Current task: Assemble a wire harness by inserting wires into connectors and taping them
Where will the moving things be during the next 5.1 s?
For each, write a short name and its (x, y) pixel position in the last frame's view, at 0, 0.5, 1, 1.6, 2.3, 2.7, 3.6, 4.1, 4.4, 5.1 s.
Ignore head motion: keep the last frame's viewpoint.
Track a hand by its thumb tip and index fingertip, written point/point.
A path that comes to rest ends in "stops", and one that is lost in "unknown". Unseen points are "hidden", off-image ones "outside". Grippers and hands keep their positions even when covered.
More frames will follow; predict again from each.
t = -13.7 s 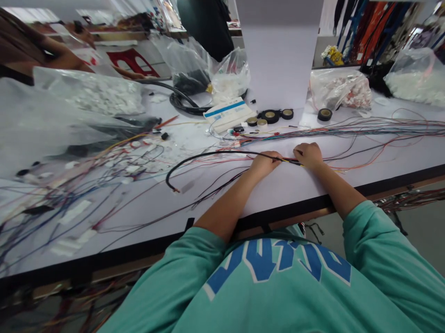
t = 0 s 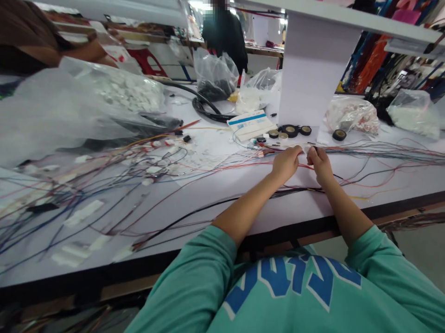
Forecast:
red wires with white connector and label: (303, 153) (305, 155) (307, 156) (311, 159) (308, 158) (308, 157) (306, 159) (303, 155) (304, 154) (299, 154)
black tape roll: (312, 154) (321, 153) (331, 152) (323, 149) (317, 158) (316, 160) (320, 164) (310, 163) (307, 162) (305, 159)
left hand: (294, 158)/(300, 154) (305, 161)/(305, 161) (306, 164)/(308, 157) (308, 162)/(310, 168) (305, 164)/(303, 167) (305, 162)/(303, 166) (299, 163)/(301, 162) (295, 160)/(298, 163) stops

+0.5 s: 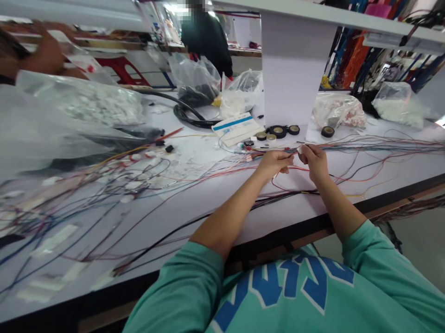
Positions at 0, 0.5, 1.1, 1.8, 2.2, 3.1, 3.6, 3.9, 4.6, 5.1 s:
black tape roll: (309, 151) (318, 149) (310, 148) (305, 157) (305, 159) (310, 162) (299, 163) (295, 161) stops
left hand: (293, 161)/(294, 161) (294, 164)/(297, 157) (296, 162)/(299, 167) (294, 164)/(292, 167) (294, 161)/(293, 166) (289, 163)/(291, 162) (284, 160)/(287, 164) stops

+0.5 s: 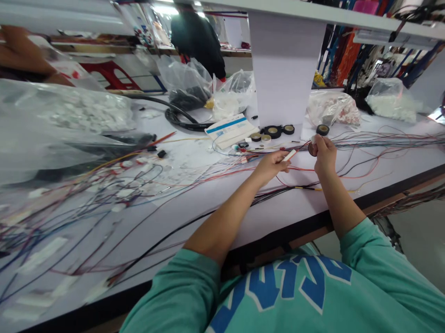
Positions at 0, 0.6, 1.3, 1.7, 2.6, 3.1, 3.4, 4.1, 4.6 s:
black tape roll: (313, 148) (304, 147) (300, 157) (300, 158) (305, 161) (294, 162) (290, 161) stops
left hand: (290, 163)/(292, 156) (291, 162)/(294, 167) (289, 164)/(288, 166) (289, 161)/(288, 166) (284, 163)/(286, 162) (280, 160)/(282, 164) (281, 160)/(283, 164) (279, 158)/(281, 162) (279, 159)/(282, 161)
right hand: (315, 131)/(318, 147) (299, 142)/(299, 143) (294, 147)/(296, 150) (293, 146)/(299, 152) (299, 147)/(304, 152) (287, 151)/(292, 157) (285, 154)/(290, 159) (286, 158)/(277, 153) (285, 160)/(282, 139)

